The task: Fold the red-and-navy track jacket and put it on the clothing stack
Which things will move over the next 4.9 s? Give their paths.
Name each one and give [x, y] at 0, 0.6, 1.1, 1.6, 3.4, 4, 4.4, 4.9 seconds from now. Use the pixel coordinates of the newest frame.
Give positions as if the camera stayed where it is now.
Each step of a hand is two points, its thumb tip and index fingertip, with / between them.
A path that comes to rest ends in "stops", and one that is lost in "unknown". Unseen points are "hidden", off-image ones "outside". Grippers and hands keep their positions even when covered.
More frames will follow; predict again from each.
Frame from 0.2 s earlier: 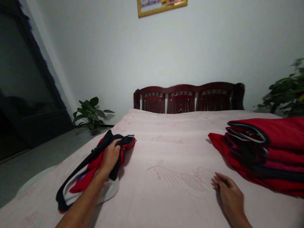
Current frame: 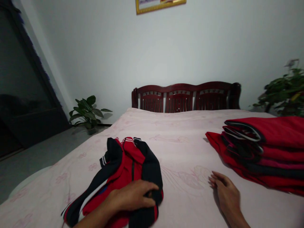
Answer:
red-and-navy track jacket: [123, 179] [130, 182] [131, 178] [172, 184] [166, 180] stops
left hand: [150, 192]/[159, 182] [104, 193]/[99, 177] [101, 164]/[105, 156] [123, 162]/[123, 166] [106, 172]/[112, 163] [136, 178]/[135, 185] [142, 163]/[144, 161] [132, 149]/[128, 144]
right hand: [214, 177]/[213, 173] [145, 151]/[142, 143] [159, 151]/[159, 148] [211, 168]/[211, 166] outside/[209, 224] [213, 200]/[209, 206] [189, 187]/[184, 175] [190, 188]/[185, 176]

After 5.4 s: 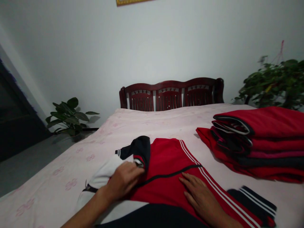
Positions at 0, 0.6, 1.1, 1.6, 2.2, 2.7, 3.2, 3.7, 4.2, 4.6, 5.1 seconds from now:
red-and-navy track jacket: [159, 184] [161, 186] [157, 188] [155, 182] [158, 176] [159, 176] [155, 176] [155, 178] [156, 184] [156, 170] [156, 168]
left hand: [137, 175]/[143, 173] [140, 205]/[153, 199] [110, 161]/[111, 162] [111, 162]/[109, 163] [121, 151]/[119, 144] [134, 204]/[140, 181] [125, 199]/[133, 195] [115, 196]/[121, 192] [105, 193]/[110, 189] [117, 159]/[117, 163] [112, 172]/[117, 169]
right hand: [185, 192]/[179, 179] [140, 162]/[139, 153] [171, 179]/[163, 178] [174, 142]/[175, 141] [183, 142]/[182, 140] [173, 181]/[162, 162] [168, 128]/[166, 125] outside [206, 193]/[206, 196] [187, 167]/[185, 163] [223, 198]/[215, 193]

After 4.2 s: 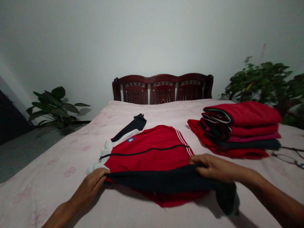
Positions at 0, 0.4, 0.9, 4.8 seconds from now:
red-and-navy track jacket: [154, 165] [153, 154] [153, 153] [149, 152]
left hand: [107, 175]/[112, 172] [117, 147]/[116, 150] [112, 158]/[116, 156] [99, 163]/[99, 165]
right hand: [195, 167]/[195, 170] [180, 150]/[178, 148] [207, 172]/[201, 169] [192, 142]/[191, 138]

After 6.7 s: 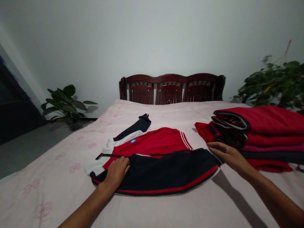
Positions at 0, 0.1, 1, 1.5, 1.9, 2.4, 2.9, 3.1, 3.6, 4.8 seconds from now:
red-and-navy track jacket: [154, 161] [155, 161] [153, 156] [151, 156] [153, 170] [156, 176] [155, 171] [153, 169] [154, 172] [152, 171]
left hand: [128, 165]/[129, 165] [127, 163]/[128, 165] [109, 164]/[112, 161] [102, 178]/[114, 171] [89, 200]/[93, 201] [131, 194]/[139, 174] [123, 149]/[121, 140] [125, 148]/[120, 140] [117, 158]/[118, 155] [126, 157]/[132, 153]
right hand: [208, 149]/[207, 145] [208, 147]/[207, 142] [200, 152]/[199, 149] [203, 171]/[190, 163] [226, 194]/[209, 185] [180, 195]/[171, 175] [183, 142]/[179, 139] [179, 140]/[174, 134] [192, 156]/[189, 159] [140, 133]/[138, 135]

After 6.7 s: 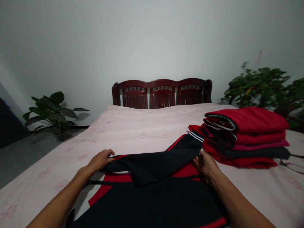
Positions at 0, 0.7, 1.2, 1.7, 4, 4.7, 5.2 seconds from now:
red-and-navy track jacket: [152, 187] [154, 190] [152, 194] [154, 193] [158, 195] stops
left hand: [116, 158]/[115, 157] [123, 179]/[126, 177] [112, 179]/[117, 179] [104, 175]/[105, 181] [118, 181]/[119, 166] [118, 178]/[119, 167] [117, 178]/[119, 168]
right hand: [195, 149]/[195, 150] [198, 144]/[196, 141] [194, 156]/[192, 151] [196, 158]/[192, 155] [195, 168]/[191, 161] [209, 172]/[205, 169] [209, 173]/[205, 170]

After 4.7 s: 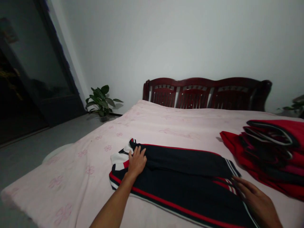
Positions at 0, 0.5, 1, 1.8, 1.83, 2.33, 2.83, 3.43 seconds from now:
left hand: [144, 156]/[145, 148] [143, 156]/[145, 149] [144, 156]/[145, 150] [145, 164]/[144, 163] [146, 166]/[145, 163] [144, 163]/[144, 164] [158, 163]/[161, 159] [144, 156]/[144, 151]
right hand: [238, 181]/[233, 178] [238, 182]/[233, 179] [237, 181]/[232, 178] [238, 183]/[232, 179] [238, 182]/[232, 179] [238, 182]/[232, 178] [244, 182]/[240, 178] [240, 174]/[241, 171]

